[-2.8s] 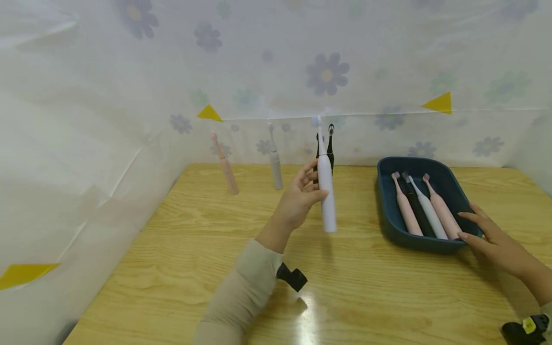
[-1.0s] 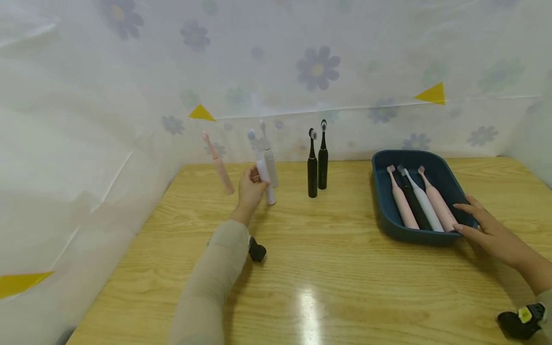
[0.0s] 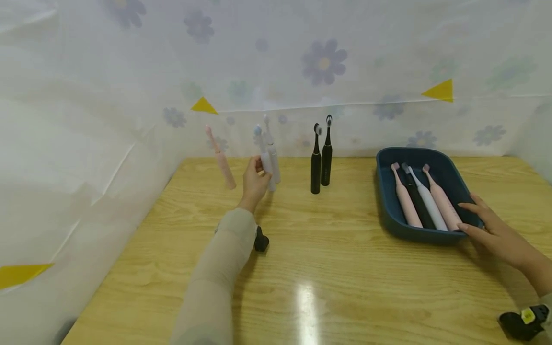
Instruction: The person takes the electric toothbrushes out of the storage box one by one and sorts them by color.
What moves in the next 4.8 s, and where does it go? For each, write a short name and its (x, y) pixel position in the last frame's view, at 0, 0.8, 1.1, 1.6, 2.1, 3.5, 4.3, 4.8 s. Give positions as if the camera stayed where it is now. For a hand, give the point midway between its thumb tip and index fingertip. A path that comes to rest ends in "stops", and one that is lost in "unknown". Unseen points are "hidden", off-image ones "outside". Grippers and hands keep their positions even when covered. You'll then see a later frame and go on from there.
left hand: (270, 166) (273, 166) (269, 168) (265, 173) (271, 175) (362, 188) (397, 195) unknown

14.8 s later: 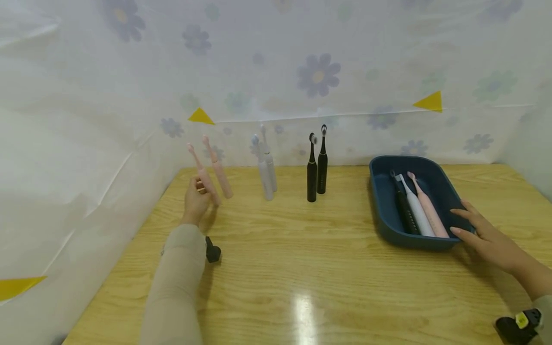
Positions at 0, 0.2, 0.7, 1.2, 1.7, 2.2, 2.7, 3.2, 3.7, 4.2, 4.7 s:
left hand: (210, 186) (210, 187) (209, 184) (205, 183) (214, 182) (252, 182) (305, 185) (358, 193) (391, 193) (409, 192) (417, 191)

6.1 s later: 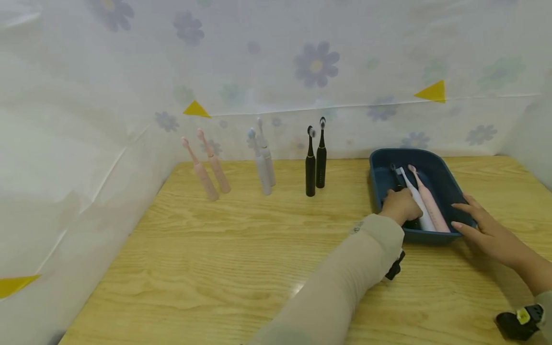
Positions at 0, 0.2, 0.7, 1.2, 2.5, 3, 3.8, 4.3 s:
black electric toothbrush: (399, 189) (398, 187) (397, 187) (408, 201) (422, 179) (436, 182) (384, 181) (334, 178)
left hand: (418, 205) (417, 202) (416, 202) (420, 194) (410, 172) (406, 178) (368, 189) (336, 187)

